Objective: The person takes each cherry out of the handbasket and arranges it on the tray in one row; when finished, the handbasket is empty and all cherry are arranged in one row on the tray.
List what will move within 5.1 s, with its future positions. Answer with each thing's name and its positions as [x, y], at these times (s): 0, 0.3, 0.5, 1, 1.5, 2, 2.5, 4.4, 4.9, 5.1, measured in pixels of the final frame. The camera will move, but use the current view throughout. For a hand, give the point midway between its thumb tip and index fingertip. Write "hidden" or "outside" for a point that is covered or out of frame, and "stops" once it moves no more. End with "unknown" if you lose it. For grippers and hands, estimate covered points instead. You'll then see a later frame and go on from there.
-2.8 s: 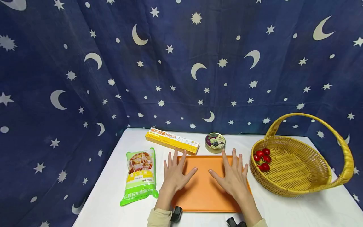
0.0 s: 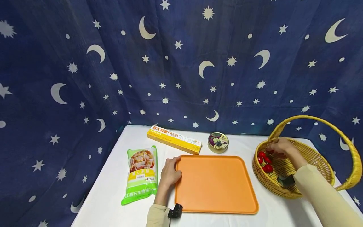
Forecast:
red cherry: hidden [261, 140] [236, 144] [199, 161] [191, 167] stops
dark red cherry: [268, 161] [268, 161] [268, 161] [268, 161] [268, 161] [268, 161] [268, 161] hidden [276, 147] [274, 147]

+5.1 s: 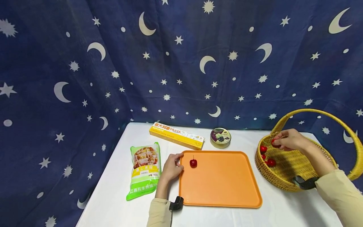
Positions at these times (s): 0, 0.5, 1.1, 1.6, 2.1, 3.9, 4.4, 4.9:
dark red cherry: [277, 141] [272, 140] [210, 158] [201, 163] stops
red cherry: [263, 149] [263, 149] [263, 149] [263, 149] [263, 149] [263, 149] [267, 146] [269, 144]

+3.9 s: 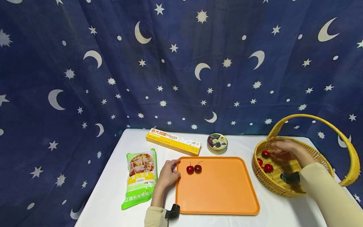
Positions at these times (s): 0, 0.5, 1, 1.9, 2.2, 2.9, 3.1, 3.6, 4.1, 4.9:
red cherry: [265, 154] [265, 151] [265, 149] [215, 160] [209, 167] [206, 169] stops

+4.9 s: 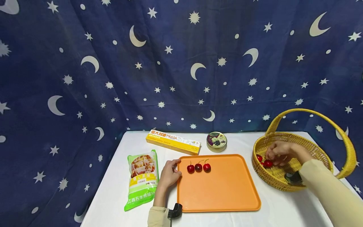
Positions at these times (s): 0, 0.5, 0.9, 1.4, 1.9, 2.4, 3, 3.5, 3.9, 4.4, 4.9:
red cherry: [268, 163] [270, 160] [266, 142] [242, 149] [218, 162] [214, 168] stops
right hand: [272, 159] [271, 158] [266, 142] [242, 150] [220, 164] [216, 169] [215, 168] [224, 160] [245, 144] [264, 142] [263, 155]

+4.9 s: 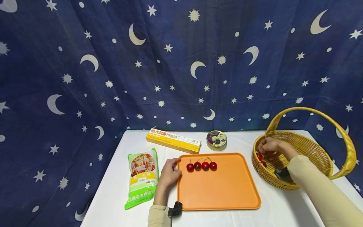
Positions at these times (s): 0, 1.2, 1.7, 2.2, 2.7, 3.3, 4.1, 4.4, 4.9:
red cherry: [259, 156] [266, 140] [235, 151] [223, 163] stops
right hand: [263, 154] [266, 139] [236, 152] [224, 163] [222, 165] [225, 160] [259, 143] [268, 154] [262, 161]

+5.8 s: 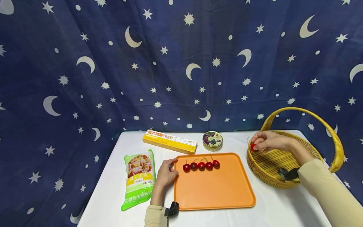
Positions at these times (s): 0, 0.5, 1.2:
red cherry: [254, 147] [234, 150] [224, 163]
right hand: [256, 147] [236, 154] [226, 165]

